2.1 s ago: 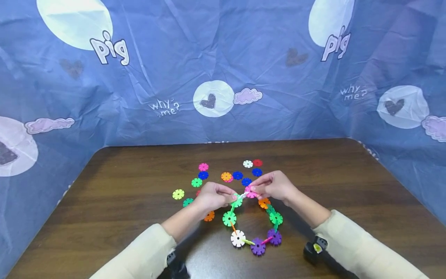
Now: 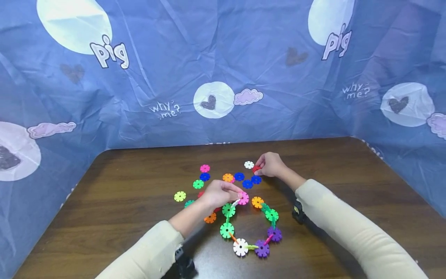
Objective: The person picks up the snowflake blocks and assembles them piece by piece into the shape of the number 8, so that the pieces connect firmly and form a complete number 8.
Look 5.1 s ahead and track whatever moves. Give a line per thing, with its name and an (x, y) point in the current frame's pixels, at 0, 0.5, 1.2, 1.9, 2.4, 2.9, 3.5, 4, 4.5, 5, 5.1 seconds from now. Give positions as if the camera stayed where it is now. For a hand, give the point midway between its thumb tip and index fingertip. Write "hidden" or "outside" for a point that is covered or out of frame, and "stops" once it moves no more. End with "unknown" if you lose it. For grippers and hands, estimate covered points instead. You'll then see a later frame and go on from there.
multicolored snowflake block ring: (251, 229) (249, 227) (247, 224) (245, 224) (246, 224) (243, 224) (243, 223) (243, 225) (248, 225) (258, 223) (258, 222)
pink snowflake block: (242, 198) (240, 198) (236, 196) (234, 195) (234, 197) (231, 197) (230, 197) (233, 199) (235, 201) (239, 203) (239, 203)
red snowflake block: (256, 169) (248, 174) (244, 190) (240, 192) (240, 192) (240, 194) (239, 195) (240, 197) (242, 197) stops
left hand: (240, 192) (237, 192) (232, 191) (232, 190) (230, 192) (228, 193) (227, 193) (228, 195) (231, 196) (235, 200) (235, 199)
right hand: (252, 169) (244, 174) (244, 189) (240, 190) (238, 192) (243, 193) (246, 191) (245, 191) (245, 191) (250, 184) (253, 180)

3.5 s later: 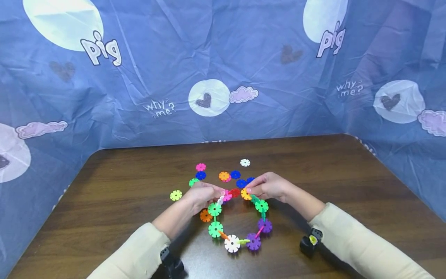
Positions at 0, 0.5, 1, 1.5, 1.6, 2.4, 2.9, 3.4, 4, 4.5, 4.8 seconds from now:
multicolored snowflake block ring: (240, 221) (240, 223) (245, 223) (254, 221) (254, 220) (257, 184) (264, 191) (285, 184) (287, 186) (284, 187) (276, 188)
pink snowflake block: (226, 195) (229, 198) (231, 199) (235, 201) (236, 201) (233, 185) (239, 188) (264, 178) (266, 180) (263, 182) (255, 185)
red snowflake block: (235, 193) (237, 195) (238, 195) (241, 196) (241, 195) (235, 175) (241, 180) (267, 171) (270, 173) (266, 175) (257, 178)
blue snowflake block: (250, 181) (250, 181) (250, 181) (250, 181) (250, 181) (250, 181) (250, 181) (250, 181) (251, 181) (248, 173) (241, 176)
left hand: (224, 191) (225, 194) (227, 195) (231, 198) (231, 197) (228, 181) (235, 184) (241, 174) (249, 178) (243, 170) (238, 173)
right hand: (243, 189) (241, 189) (241, 189) (246, 182) (249, 178) (235, 179) (239, 183) (262, 175) (264, 178) (261, 178) (254, 181)

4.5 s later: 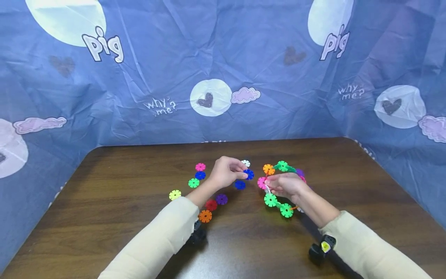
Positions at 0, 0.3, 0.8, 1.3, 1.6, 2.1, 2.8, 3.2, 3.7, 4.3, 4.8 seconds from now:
multicolored snowflake block ring: (284, 188) (276, 190) (268, 194) (265, 195) (265, 194) (277, 193) (281, 194) (280, 194) (272, 195) (270, 197) (269, 198)
pink snowflake block: (263, 183) (256, 187) (248, 194) (245, 196) (245, 194) (256, 192) (260, 191) (259, 191) (251, 195) stops
red snowflake block: (266, 176) (258, 179) (249, 185) (247, 186) (247, 185) (258, 183) (263, 183) (261, 183) (253, 186) stops
blue snowflake block: (249, 174) (242, 177) (242, 185) (242, 186) (243, 185) (251, 182) (256, 182) (255, 182) (246, 185) stops
blue snowflake block: (240, 185) (240, 185) (240, 185) (240, 185) (240, 185) (240, 185) (241, 185) (240, 183) (239, 176) stops
left hand: (244, 171) (238, 173) (240, 182) (239, 182) (239, 180) (237, 173) (242, 183) (240, 180) (236, 172) stops
right hand: (261, 180) (254, 182) (246, 189) (244, 190) (244, 188) (253, 187) (258, 186) (257, 187) (249, 189) stops

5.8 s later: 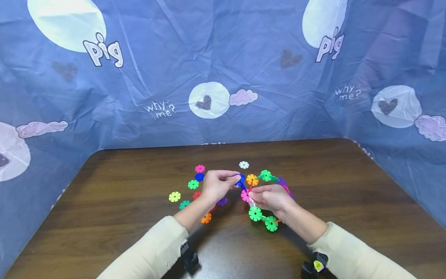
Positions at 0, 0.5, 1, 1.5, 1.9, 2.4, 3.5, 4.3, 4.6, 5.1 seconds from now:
multicolored snowflake block ring: (268, 200) (271, 215) (265, 227) (269, 228) (269, 226) (269, 223) (266, 224) (265, 224) (264, 225) (258, 223)
pink snowflake block: (247, 195) (249, 207) (244, 209) (248, 209) (249, 208) (250, 205) (246, 206) (245, 205) (244, 207) (241, 203)
red snowflake block: (250, 188) (253, 199) (251, 202) (255, 204) (256, 202) (257, 199) (252, 201) (251, 199) stops
blue snowflake block: (243, 187) (247, 198) (245, 199) (249, 200) (250, 198) (251, 196) (246, 197) stops
blue snowflake block: (240, 180) (244, 190) (246, 191) (248, 192) (249, 190) (251, 189) (245, 189) stops
left hand: (237, 174) (241, 185) (241, 185) (241, 183) (234, 170) (239, 175) (236, 179) (236, 179) (236, 181) (239, 176)
right hand: (246, 191) (251, 197) (249, 186) (247, 190) (248, 189) (249, 187) (244, 187) (244, 187) (242, 188) (242, 181)

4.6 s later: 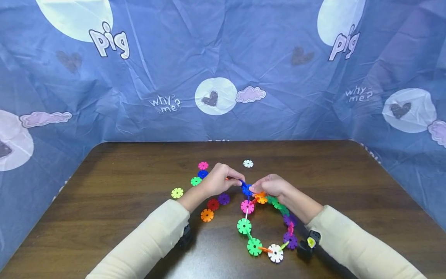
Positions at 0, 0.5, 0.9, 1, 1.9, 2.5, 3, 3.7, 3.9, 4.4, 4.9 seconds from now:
blue snowflake block: (249, 198) (247, 194) (257, 196) (258, 196) (257, 196) (255, 196) (253, 200) (254, 204) (253, 204) (253, 199) (252, 193)
blue snowflake block: (248, 190) (250, 187) (258, 189) (260, 189) (259, 189) (256, 188) (253, 192) (254, 196) (254, 196) (253, 192) (257, 187)
blue snowflake block: (244, 184) (247, 180) (253, 181) (255, 181) (255, 181) (251, 181) (249, 184) (248, 189) (248, 189) (249, 185) (254, 179)
white snowflake block: (248, 163) (248, 163) (248, 163) (248, 163) (244, 172) (241, 175) (242, 178) (241, 183) (241, 183) (242, 180) (251, 170)
left hand: (241, 180) (243, 175) (239, 164) (243, 162) (242, 171) (239, 171) (240, 173) (240, 178) (240, 178) (241, 174) (245, 170)
right hand: (246, 187) (246, 181) (254, 183) (255, 183) (254, 183) (251, 182) (249, 185) (249, 189) (249, 189) (248, 184) (253, 181)

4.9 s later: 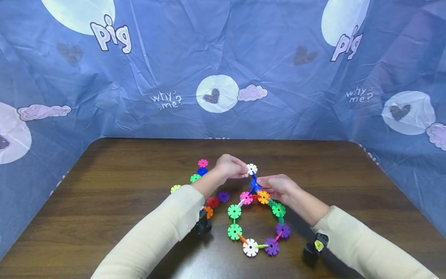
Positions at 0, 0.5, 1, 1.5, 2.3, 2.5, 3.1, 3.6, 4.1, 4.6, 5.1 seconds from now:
multicolored snowflake block ring: (259, 222) (262, 236) (262, 241) (261, 242) (260, 237) (259, 235) (253, 236) stops
pink snowflake block: (246, 198) (250, 208) (248, 213) (248, 214) (248, 212) (247, 210) (246, 208) (247, 208) (249, 209) stops
red snowflake block: (254, 197) (259, 207) (257, 212) (257, 213) (256, 209) (255, 207) (255, 208) (256, 209) (258, 210) stops
blue snowflake block: (252, 191) (257, 200) (255, 205) (254, 207) (253, 205) (251, 203) (252, 202) (254, 204) (256, 204) stops
blue snowflake block: (256, 185) (261, 192) (260, 198) (259, 200) (257, 197) (257, 195) (258, 195) (260, 198) (263, 200) stops
blue snowflake block: (254, 177) (259, 185) (257, 189) (257, 191) (256, 189) (255, 187) (258, 187) (260, 189) (263, 191) stops
white snowflake block: (252, 169) (255, 178) (255, 182) (254, 183) (253, 180) (252, 179) (256, 179) (258, 180) (262, 182) stops
left hand: (245, 169) (249, 176) (249, 181) (244, 207) (245, 205) (243, 203) (245, 201) (246, 201) stops
right hand: (253, 180) (256, 178) (254, 181) (253, 182) (253, 185) (252, 186) (255, 181) (256, 180) (260, 179) stops

